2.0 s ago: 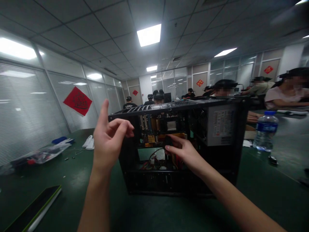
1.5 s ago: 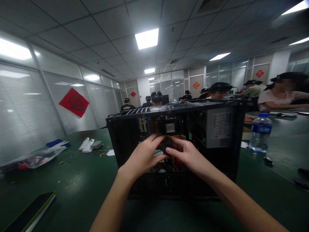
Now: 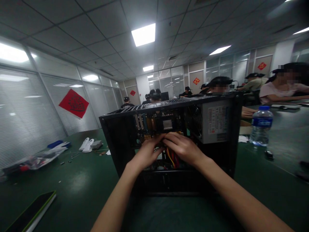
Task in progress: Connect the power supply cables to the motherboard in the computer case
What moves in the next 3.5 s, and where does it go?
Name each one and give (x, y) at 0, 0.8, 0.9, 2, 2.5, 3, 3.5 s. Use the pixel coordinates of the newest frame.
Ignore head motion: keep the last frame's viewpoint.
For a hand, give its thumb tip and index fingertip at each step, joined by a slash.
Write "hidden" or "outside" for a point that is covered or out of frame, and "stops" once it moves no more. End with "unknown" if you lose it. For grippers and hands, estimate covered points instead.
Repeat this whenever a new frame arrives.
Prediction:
left hand: (165, 149)/(168, 136) (165, 149)/(169, 149) (164, 149)/(168, 149) (164, 147)/(168, 148) stops
right hand: (169, 145)/(162, 144) (177, 145)/(173, 146) (177, 146)/(174, 146) (177, 149)/(174, 148) (176, 146)/(174, 147) (173, 146)/(171, 146) (178, 147)/(174, 145)

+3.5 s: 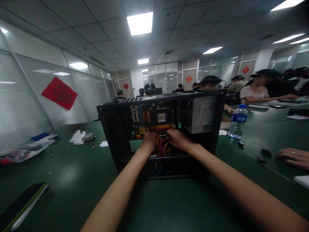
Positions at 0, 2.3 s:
multicolored power cable bundle with connector: (163, 145) (141, 148)
left hand: (160, 137)/(160, 138) (132, 144)/(130, 144)

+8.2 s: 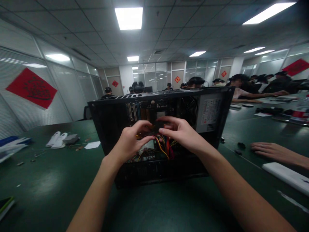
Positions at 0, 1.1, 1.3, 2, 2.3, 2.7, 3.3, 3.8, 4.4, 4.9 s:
multicolored power cable bundle with connector: (164, 142) (164, 145) (164, 145) (161, 144) (163, 145) (160, 144) stops
left hand: (153, 139)/(152, 127) (156, 143)/(158, 127) (156, 145)/(157, 127) (154, 147)/(155, 128) (157, 140)/(156, 127) (154, 139)/(155, 144) (157, 141)/(157, 148) (156, 142)/(155, 148) (156, 141)/(155, 146) (157, 140)/(155, 145)
right hand: (158, 131)/(155, 122) (155, 139)/(146, 127) (155, 140)/(146, 128) (161, 137)/(152, 132) (160, 138)/(154, 134) (163, 137)/(162, 136) (161, 139)/(161, 138) (162, 140)/(161, 138) (162, 138)/(161, 138) (163, 138)/(163, 138)

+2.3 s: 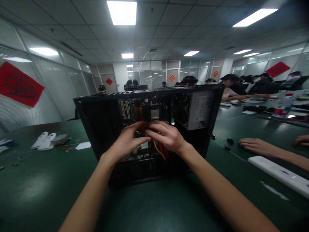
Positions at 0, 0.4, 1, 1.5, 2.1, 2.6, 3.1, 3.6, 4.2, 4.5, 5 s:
left hand: (150, 139)/(150, 125) (148, 137)/(149, 143) (151, 140)/(152, 146) (150, 141)/(149, 146) (150, 140)/(149, 144) (151, 138)/(149, 143) (149, 140)/(149, 143) (150, 139)/(150, 143) (152, 134)/(152, 135) (152, 135)/(153, 137) (151, 135)/(153, 137)
right hand: (153, 136)/(148, 132) (157, 136)/(157, 135) (155, 138)/(155, 137) (156, 138)/(155, 137) (156, 137)/(155, 136) (158, 136)/(157, 136) (158, 136)/(157, 136) (158, 136)/(157, 137) (160, 134)/(157, 134) (162, 133)/(157, 135) (162, 134)/(161, 136)

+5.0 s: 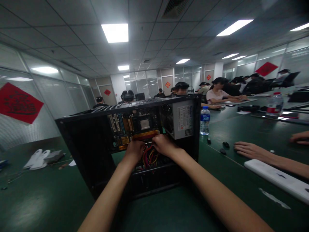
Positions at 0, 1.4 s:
left hand: (144, 146)/(147, 147) (137, 175)/(129, 176)

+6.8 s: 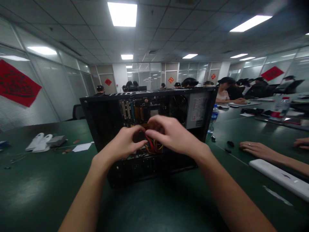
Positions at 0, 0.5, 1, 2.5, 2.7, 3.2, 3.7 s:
left hand: (146, 142)/(147, 135) (145, 141)/(147, 126) (146, 134)/(145, 122) (147, 140)/(150, 125) (147, 143)/(148, 127) (153, 143)/(156, 127) (147, 135)/(149, 136)
right hand: (150, 131)/(151, 130) (148, 132)/(149, 137) (148, 129)/(146, 123) (149, 138)/(138, 128) (152, 133)/(143, 124) (158, 143)/(150, 141) (156, 133)/(154, 132)

